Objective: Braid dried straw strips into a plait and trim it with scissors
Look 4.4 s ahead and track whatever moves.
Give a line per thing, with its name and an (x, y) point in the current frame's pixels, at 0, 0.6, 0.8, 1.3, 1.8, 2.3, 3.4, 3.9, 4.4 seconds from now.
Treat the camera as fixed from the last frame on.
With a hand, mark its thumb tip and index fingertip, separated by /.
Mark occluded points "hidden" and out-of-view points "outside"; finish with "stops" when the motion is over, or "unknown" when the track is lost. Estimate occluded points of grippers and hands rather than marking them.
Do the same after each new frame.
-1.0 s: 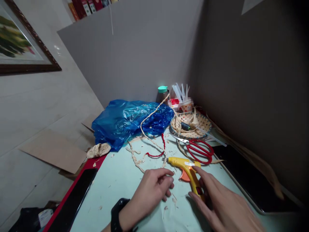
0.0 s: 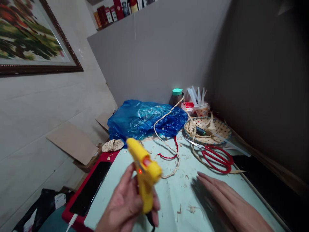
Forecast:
yellow hot glue gun: (145, 171) (121, 155) (120, 152) (92, 159) (104, 156) (122, 153) (119, 154) stops
braided straw plait: (173, 152) (173, 152) (173, 152) (173, 152) (173, 152) (173, 152) (147, 140) (166, 160) (166, 160)
left hand: (146, 191)/(142, 158) (113, 174)/(111, 153) (112, 174)/(110, 154) (84, 174)/(83, 159) (95, 169)/(96, 156) (114, 164)/(118, 153) (132, 149)/(136, 153) (167, 229)/(170, 201) unknown
right hand: (218, 205)/(198, 182) (177, 184)/(175, 163) (172, 204)/(166, 177) (161, 179)/(153, 161) unknown

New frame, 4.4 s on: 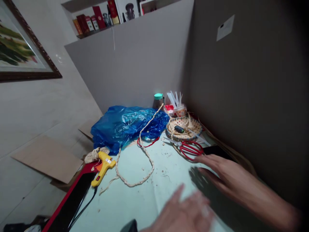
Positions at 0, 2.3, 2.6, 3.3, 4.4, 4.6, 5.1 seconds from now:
red-handled scissors: (186, 148) (197, 134) (180, 154) (177, 156) (179, 149) stops
braided straw plait: (150, 159) (150, 159) (150, 159) (164, 114) (169, 135) (160, 147) (160, 145)
right hand: (201, 171)/(191, 163) (201, 135)/(196, 131) (188, 155)/(183, 151) (185, 156)/(179, 147) unknown

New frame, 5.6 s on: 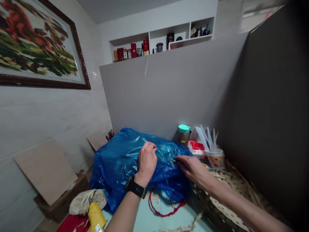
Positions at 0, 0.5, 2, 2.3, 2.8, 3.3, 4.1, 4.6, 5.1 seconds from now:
left hand: (153, 148)/(157, 150) (169, 163)/(168, 158) (162, 158)/(170, 152) (163, 159)/(172, 152) (161, 156)/(164, 153) (162, 155)/(164, 155) (162, 154)/(166, 150) (163, 158)/(167, 156) (164, 156)/(168, 155)
right hand: (178, 162)/(173, 164) (180, 163)/(175, 164) (170, 157)/(166, 153) (167, 155)/(167, 152) (170, 153)/(168, 155) (173, 155)/(169, 154) (173, 153)/(171, 152) (173, 156)/(173, 153) (174, 157)/(174, 158)

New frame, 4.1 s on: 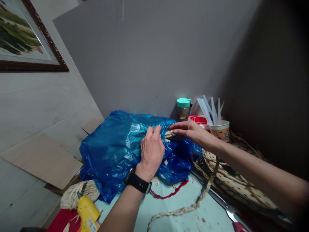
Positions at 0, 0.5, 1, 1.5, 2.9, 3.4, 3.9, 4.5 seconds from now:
bunch of thin straw strips: (169, 135) (168, 137) (169, 137) (238, 124) outside outside outside outside
left hand: (158, 135)/(162, 129) (160, 139)/(164, 136) (160, 136)/(165, 135) (165, 138)/(170, 139) outside outside unknown
right hand: (171, 132)/(168, 131) (171, 135)/(172, 131) (172, 136)/(172, 137) (282, 115)/(274, 115) outside outside outside unknown

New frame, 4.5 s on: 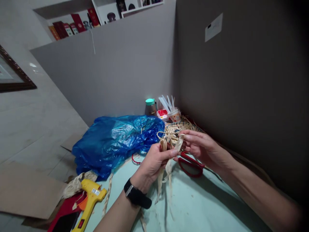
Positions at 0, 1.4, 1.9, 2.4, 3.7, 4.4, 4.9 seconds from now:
bunch of thin straw strips: (167, 161) (154, 173) (173, 173) (174, 176) (189, 175) hidden hidden
single thin straw strip: (179, 144) (239, 146) (233, 155) (222, 145) (222, 145) hidden hidden
wide dried straw strip: (251, 166) (251, 166) (251, 166) (230, 151) (294, 117) hidden (162, 225)
left hand: (185, 151)/(178, 151) (173, 142)/(176, 147) (171, 140)/(173, 137) (173, 145)/(169, 146) (189, 144)/(184, 149) (204, 148)/(204, 145) unknown
right hand: (182, 137)/(180, 137) (215, 123)/(221, 128) (196, 127)/(194, 123) (242, 159)/(236, 157) (262, 139)/(264, 149) (205, 158)/(210, 168) (171, 152)/(175, 155)

